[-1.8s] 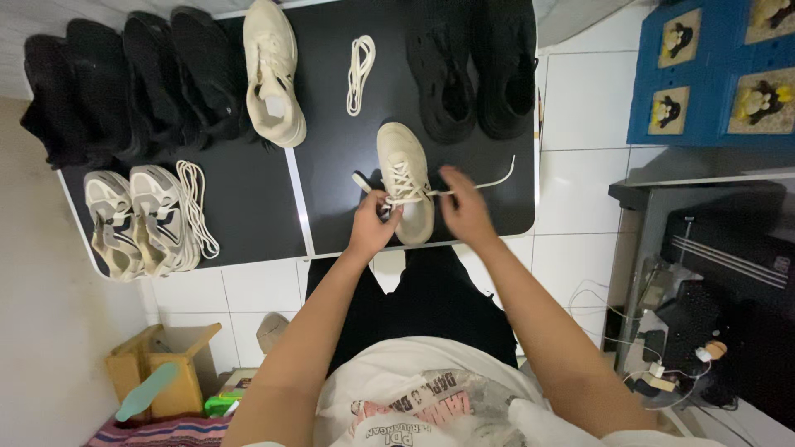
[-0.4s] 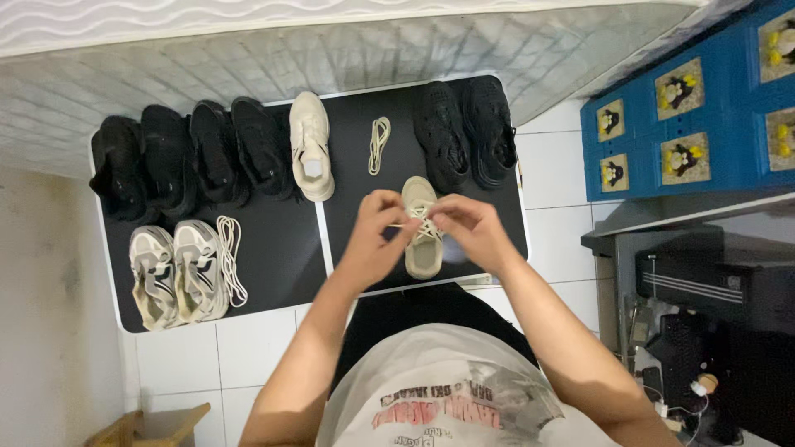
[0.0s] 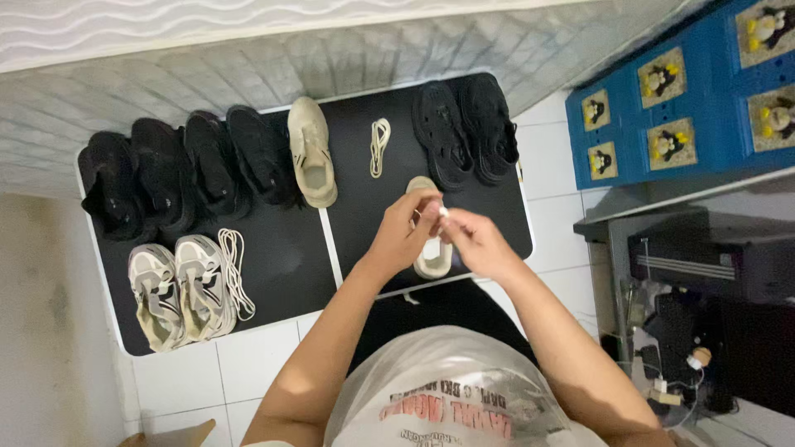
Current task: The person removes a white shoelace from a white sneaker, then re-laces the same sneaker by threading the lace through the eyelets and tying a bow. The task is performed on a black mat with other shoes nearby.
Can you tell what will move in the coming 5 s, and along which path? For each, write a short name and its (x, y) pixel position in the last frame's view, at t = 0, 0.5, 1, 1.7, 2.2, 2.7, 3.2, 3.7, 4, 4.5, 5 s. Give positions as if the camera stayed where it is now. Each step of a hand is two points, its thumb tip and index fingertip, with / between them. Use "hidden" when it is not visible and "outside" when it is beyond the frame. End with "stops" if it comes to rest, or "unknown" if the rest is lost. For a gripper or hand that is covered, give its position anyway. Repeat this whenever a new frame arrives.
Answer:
white threaded shoelace: (435, 215) (438, 217) (438, 211) (434, 216) (437, 234) (435, 230) (430, 225) (431, 232) (433, 226) stops
left hand: (438, 207)/(440, 198) (435, 221)/(434, 217) (448, 216)/(450, 203) (330, 215)/(323, 224) (394, 241)/(392, 224) (429, 232)/(420, 235) (425, 227)/(419, 230) (417, 228)/(413, 230) (434, 226)/(431, 230) (434, 229)/(431, 221) (440, 224)/(436, 222)
right hand: (444, 225)/(434, 230) (447, 210)/(438, 222) (447, 212)/(443, 215) (534, 188)/(524, 194) (484, 223)/(491, 205) (444, 238)/(451, 226) (439, 224)/(439, 222) (448, 227)/(449, 229) (441, 226)/(439, 230) (442, 228)/(437, 224) (441, 218)/(438, 223)

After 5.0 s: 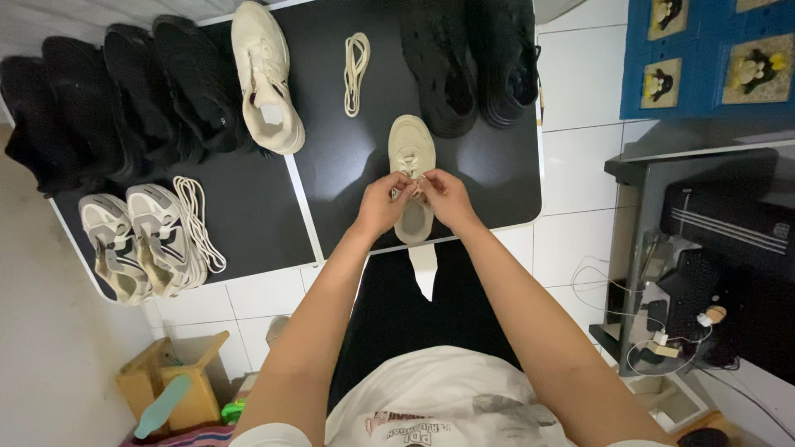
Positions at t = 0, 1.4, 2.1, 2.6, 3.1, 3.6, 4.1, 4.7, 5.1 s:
left hand: (415, 188)/(411, 184) (414, 180)/(405, 185) (399, 185)/(394, 196) (403, 182)/(409, 183) (380, 176)/(381, 169) (378, 170)/(370, 169) (376, 172)/(369, 162) (398, 184)/(399, 179) (372, 175)/(370, 166)
right hand: (419, 179)/(416, 182) (411, 207)/(412, 188) (433, 191)/(434, 185) (435, 180)/(426, 187) (449, 183)/(444, 188) (455, 186)/(452, 189) (457, 180)/(455, 161) (424, 191)/(424, 183) (449, 179)/(460, 168)

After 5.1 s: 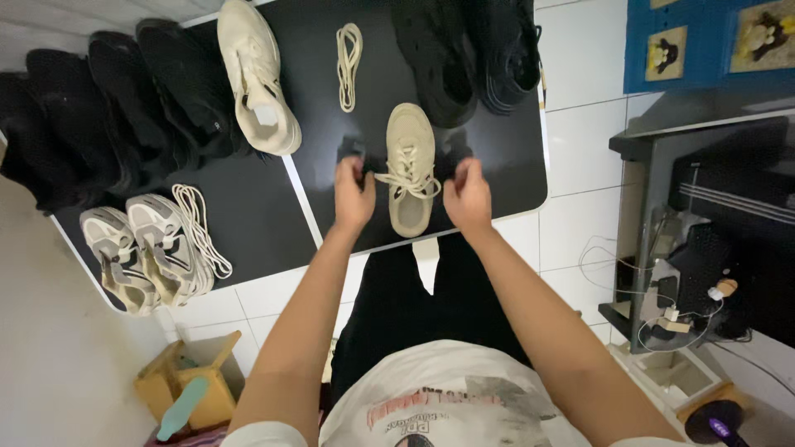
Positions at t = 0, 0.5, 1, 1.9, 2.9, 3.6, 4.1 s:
cream sneaker with lace: (410, 170) (411, 184) (414, 151) (336, 60) (347, 63) stops
cream sneaker without lace: (257, 78) (257, 78) (257, 78) (257, 78) (299, 100) (311, 126) (342, 185)
bundled white shoelace: (348, 66) (348, 66) (348, 66) (346, 181) (361, 188) (371, 183) (405, 185)
left hand: (370, 178)/(368, 168) (384, 210)/(383, 196) (371, 122)/(366, 98) (346, 208)/(340, 197) (326, 164)/(312, 147) (332, 198)/(321, 179) (358, 258)/(354, 229)
right hand: (448, 178)/(459, 167) (430, 221)/(427, 208) (431, 212)/(425, 193) (363, 104)/(363, 93) (407, 176)/(405, 148) (386, 192)/(394, 181) (431, 186)/(426, 178)

